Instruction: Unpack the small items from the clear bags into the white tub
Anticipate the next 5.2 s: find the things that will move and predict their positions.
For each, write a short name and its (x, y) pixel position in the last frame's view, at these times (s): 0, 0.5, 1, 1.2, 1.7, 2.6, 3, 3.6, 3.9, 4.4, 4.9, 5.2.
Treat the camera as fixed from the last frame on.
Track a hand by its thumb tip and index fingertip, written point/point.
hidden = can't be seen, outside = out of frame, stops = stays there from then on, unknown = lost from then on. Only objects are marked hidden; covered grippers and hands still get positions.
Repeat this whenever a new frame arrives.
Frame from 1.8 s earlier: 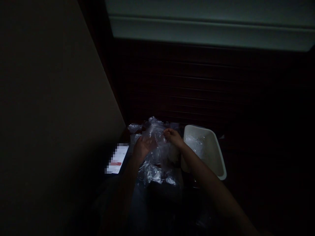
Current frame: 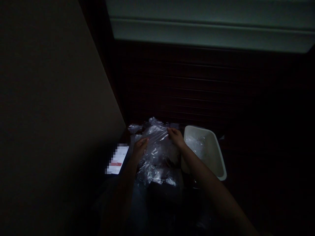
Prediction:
clear plastic bag: (157, 146) (157, 146) (157, 144) (157, 144) (159, 141) (158, 142) (158, 141) (157, 141) (155, 140) (156, 141) (153, 138) (153, 139)
right hand: (168, 128)/(168, 134) (166, 129)/(166, 130) (166, 129)/(166, 133) (164, 132)/(164, 134) (171, 127)/(170, 129) (171, 127)/(169, 129) (169, 127)/(168, 129) (166, 128)/(165, 128) (166, 130)/(164, 129) (166, 129)/(164, 129) (162, 138)/(162, 133) (164, 134)/(163, 133)

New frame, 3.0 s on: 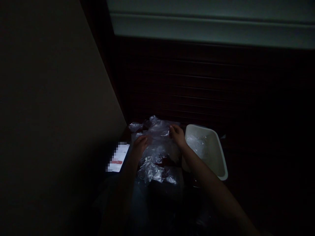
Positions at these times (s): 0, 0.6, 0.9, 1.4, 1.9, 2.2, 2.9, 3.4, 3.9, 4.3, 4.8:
right hand: (170, 126)/(169, 128) (167, 127)/(166, 127) (167, 129)/(165, 128) (167, 128)/(165, 127) (163, 137)/(163, 132) (165, 133)/(164, 132) (164, 133)/(164, 133) (165, 133)/(164, 132) (165, 134)/(164, 132) (165, 132)/(165, 133) (167, 131)/(165, 133)

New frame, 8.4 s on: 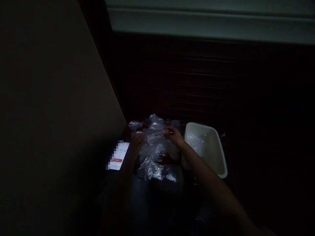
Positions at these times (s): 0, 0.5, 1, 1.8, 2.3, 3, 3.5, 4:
left hand: (146, 139)/(144, 134) (146, 139)/(146, 134) (154, 142)/(154, 141) (153, 140)/(153, 136) (153, 140)/(152, 138) (152, 143)/(153, 143) stops
right hand: (164, 134)/(163, 130) (163, 135)/(160, 130) (160, 136)/(160, 127) (158, 140)/(158, 136) (160, 139)/(160, 130) (162, 141)/(162, 137) (164, 131)/(164, 130) (157, 144)/(158, 141)

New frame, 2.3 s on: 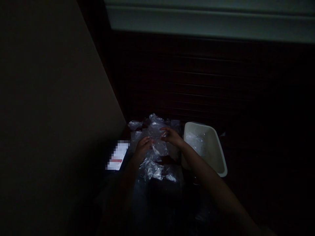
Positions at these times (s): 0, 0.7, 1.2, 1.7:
right hand: (160, 139)/(160, 130) (162, 140)/(162, 136) (164, 131)/(164, 130) (157, 143)/(157, 141)

